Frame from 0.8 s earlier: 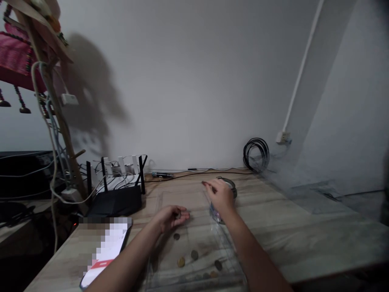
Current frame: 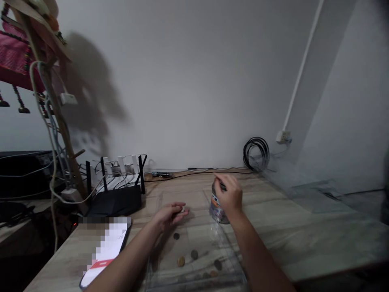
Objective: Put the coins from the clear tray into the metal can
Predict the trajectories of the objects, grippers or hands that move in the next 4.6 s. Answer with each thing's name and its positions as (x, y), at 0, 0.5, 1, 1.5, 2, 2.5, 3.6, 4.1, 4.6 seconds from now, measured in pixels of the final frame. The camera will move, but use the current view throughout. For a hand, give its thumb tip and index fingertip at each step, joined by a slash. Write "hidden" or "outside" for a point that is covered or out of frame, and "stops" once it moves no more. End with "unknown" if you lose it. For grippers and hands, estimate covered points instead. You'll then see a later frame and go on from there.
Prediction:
small dark coin: hidden (195, 194) (226, 182) hidden hidden hidden hidden hidden hidden
small silver coin: hidden (180, 214) (179, 213) (196, 194) (203, 183) (227, 181) hidden hidden hidden
left hand: (182, 209)/(184, 204) (182, 202)/(187, 207) (181, 201)/(186, 207) (176, 193)/(188, 202) (176, 192)/(189, 198) (178, 197)/(184, 200) (173, 238)/(178, 237) (170, 245)/(178, 240) (172, 238)/(172, 237)
right hand: (215, 181)/(211, 176) (196, 195)/(194, 196) (226, 181)/(226, 183) (196, 196)/(193, 194) (208, 187)/(203, 185) (227, 181)/(225, 180) (195, 266)/(190, 251) (204, 270)/(199, 265) (184, 272)/(180, 263)

